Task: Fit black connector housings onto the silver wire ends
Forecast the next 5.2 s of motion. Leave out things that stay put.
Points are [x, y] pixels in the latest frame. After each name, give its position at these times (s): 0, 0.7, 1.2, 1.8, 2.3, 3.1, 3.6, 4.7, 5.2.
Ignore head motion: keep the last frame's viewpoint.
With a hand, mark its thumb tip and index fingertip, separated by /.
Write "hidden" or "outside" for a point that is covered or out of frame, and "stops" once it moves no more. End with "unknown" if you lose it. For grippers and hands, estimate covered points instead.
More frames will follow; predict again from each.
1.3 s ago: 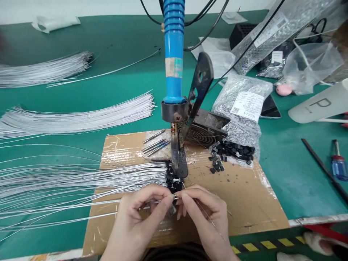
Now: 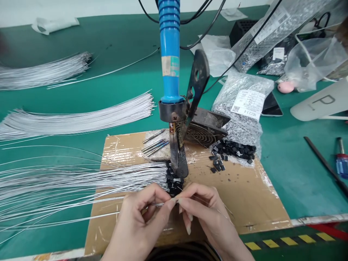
first pair of silver-white wires: [90, 210] [89, 210] [90, 211] [90, 211] [90, 213] [90, 210] [91, 211] [89, 213] [98, 210]
thin solder wire: [206, 205] [207, 208] [206, 207] [207, 207] [205, 207] [210, 206] [208, 208] [258, 201] [259, 201]
left hand: [173, 199]/[170, 214] [170, 195]/[170, 209] [170, 194]/[173, 206] [171, 191]/[172, 202] [171, 193]/[172, 205] [170, 195]/[172, 208] [170, 195]/[172, 204] [168, 192]/[169, 199] [170, 193]/[170, 199]
right hand: [180, 200]/[178, 206] [180, 194]/[177, 204] [182, 193]/[178, 202] [182, 192]/[174, 193] [179, 195]/[176, 200] [181, 196]/[176, 202] [183, 194]/[179, 201] [227, 172]/[224, 168] [226, 174]/[223, 172]

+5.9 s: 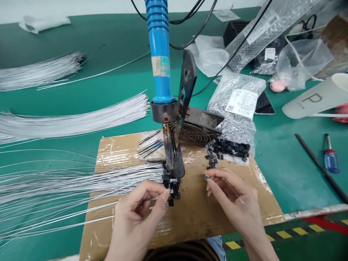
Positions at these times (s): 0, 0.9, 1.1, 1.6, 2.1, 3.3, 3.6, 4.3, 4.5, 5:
first pair of silver-white wires: [85, 216] [96, 219] [97, 217] [97, 217] [96, 217] [87, 215] [86, 216] [84, 218] stops
small black connector housing: [207, 178] [180, 194] [179, 195] [179, 196] [176, 190] [172, 173] stops
thin solder wire: [239, 199] [218, 205] [219, 205] [218, 205] [205, 204] [203, 201] [204, 201] [203, 202] stops
left hand: [166, 193]/[167, 200] [176, 197]/[177, 207] [175, 195]/[176, 206] [178, 196]/[176, 205] [174, 190]/[174, 199] [166, 173]/[165, 180] stops
right hand: [209, 179]/[205, 175] [185, 192]/[177, 192] [182, 193]/[178, 194] [181, 194]/[177, 195] [202, 188]/[194, 167] [183, 185]/[192, 196] [184, 185]/[193, 197] [184, 184]/[192, 196] [184, 183]/[191, 197] [183, 186]/[191, 197]

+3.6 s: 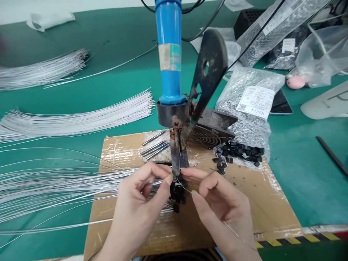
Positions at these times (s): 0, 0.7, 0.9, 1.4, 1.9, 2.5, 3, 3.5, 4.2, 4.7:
thin solder wire: [214, 212] [213, 214] [214, 214] [211, 215] [210, 214] [210, 216] [211, 217] [211, 220] stops
right hand: [191, 192]/[202, 206] [191, 191]/[200, 206] [192, 191]/[199, 207] [190, 193]/[199, 207] [190, 193]/[197, 206] [189, 194]/[196, 207] [189, 194]/[195, 205] [191, 194]/[196, 208] [188, 197]/[192, 206] [188, 197]/[192, 205]

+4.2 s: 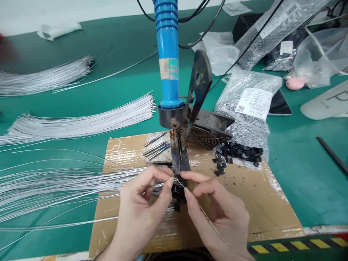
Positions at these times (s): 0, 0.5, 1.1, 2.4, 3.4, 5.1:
first pair of silver-white wires: [90, 221] [90, 221] [90, 221] [89, 222] [89, 222] [84, 228]
small black connector housing: [177, 179] [178, 179] [177, 179] [177, 179] [177, 179] [177, 209]
thin solder wire: [208, 217] [207, 217] [207, 217] [208, 217] [207, 217] [267, 201]
left hand: [171, 180]/[173, 187] [171, 180]/[173, 187] [171, 180]/[173, 187] [172, 181]/[174, 188] [171, 181]/[172, 187] [114, 125]/[116, 124]
right hand: [189, 196]/[192, 203] [188, 195]/[192, 202] [188, 193]/[192, 203] [187, 193]/[188, 201] [186, 193]/[188, 201] [239, 171]/[246, 178]

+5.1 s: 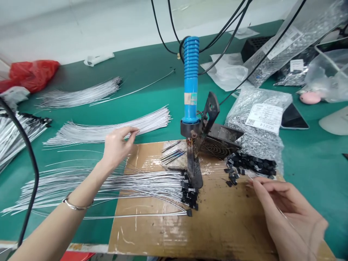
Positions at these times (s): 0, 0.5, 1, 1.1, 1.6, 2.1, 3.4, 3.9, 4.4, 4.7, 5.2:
second pair of silver-white wires: [106, 138] [104, 142] [106, 140] [103, 146] [116, 192] [120, 196] [118, 197] [119, 195] stops
thin solder wire: [283, 214] [306, 222] [288, 203] [295, 206] [227, 224] [226, 219] [221, 223] [232, 220] [221, 220] [221, 219] [226, 220]
left hand: [137, 132]/[138, 131] [131, 136]/[132, 137] [135, 134]/[135, 135] [132, 142]/[130, 145] [143, 201]/[140, 215] [149, 205]/[147, 218] [186, 207]/[190, 221] [188, 206]/[187, 223] [190, 204]/[189, 220] [189, 204]/[189, 220] [190, 208]/[189, 225]
right hand: [251, 182]/[260, 190] [287, 184]/[272, 187] [296, 194]/[266, 182] [319, 200]/[268, 184] [195, 208]/[198, 223] [196, 205]/[203, 223] [194, 208]/[197, 222] [205, 197]/[203, 213] [195, 206]/[189, 210] [195, 207]/[190, 211] [196, 209]/[193, 219]

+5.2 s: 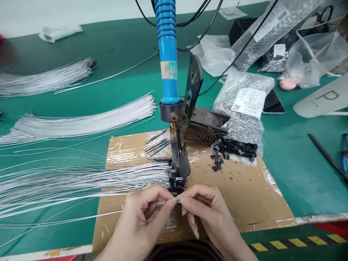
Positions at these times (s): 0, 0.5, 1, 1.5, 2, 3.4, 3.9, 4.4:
second pair of silver-white wires: [94, 196] [94, 197] [92, 204] [93, 206] [94, 204] stops
thin solder wire: [211, 205] [209, 206] [206, 206] [205, 206] [206, 206] [207, 206] [256, 201] [246, 201]
left hand: [176, 199]/[176, 215] [172, 194]/[175, 209] [171, 192]/[174, 204] [170, 193]/[173, 203] [170, 194]/[174, 204] [170, 195]/[173, 201] [172, 190]/[173, 194] [171, 192]/[172, 196]
right hand: [181, 199]/[179, 209] [182, 196]/[179, 207] [183, 190]/[176, 199] [178, 196]/[175, 200] [179, 196]/[176, 201] [182, 193]/[177, 198] [226, 168]/[224, 165] [222, 167]/[220, 166]

